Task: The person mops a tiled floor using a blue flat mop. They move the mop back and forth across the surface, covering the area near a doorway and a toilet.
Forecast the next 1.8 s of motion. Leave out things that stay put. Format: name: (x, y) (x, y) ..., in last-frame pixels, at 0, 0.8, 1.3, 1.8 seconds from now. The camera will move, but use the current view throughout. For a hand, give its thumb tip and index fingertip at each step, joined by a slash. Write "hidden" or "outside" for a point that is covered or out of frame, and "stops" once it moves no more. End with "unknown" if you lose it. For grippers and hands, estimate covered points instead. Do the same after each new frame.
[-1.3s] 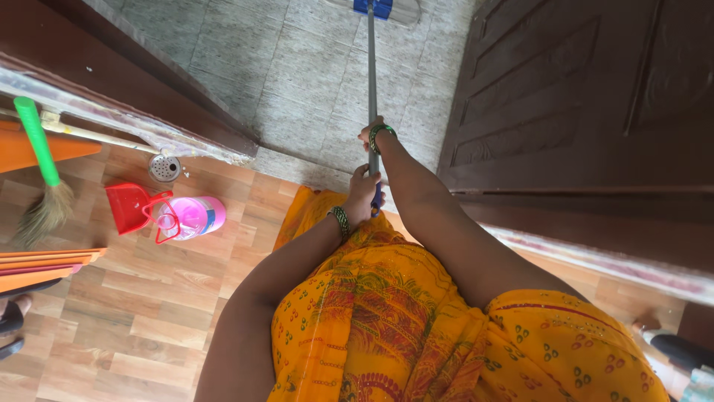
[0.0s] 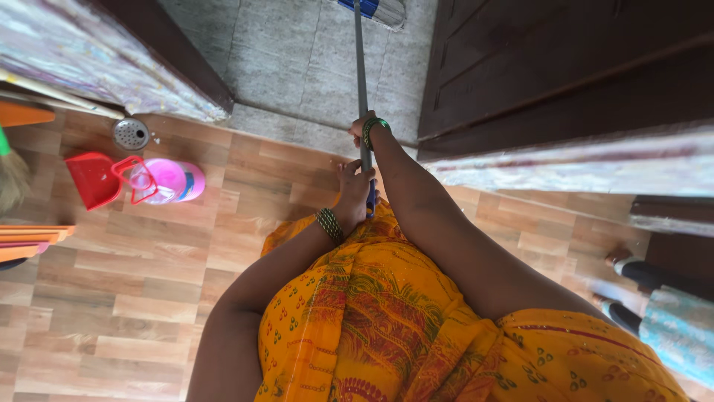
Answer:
blue flat mop with grey handle: (361, 84) (387, 8) (376, 65) (371, 97)
left hand: (373, 170)/(367, 161) (403, 96)/(391, 92) (385, 146)/(376, 138) (381, 176)/(374, 168)
right hand: (349, 128)/(356, 131) (369, 68)/(383, 63) (356, 108)/(362, 117) (357, 131)/(366, 133)

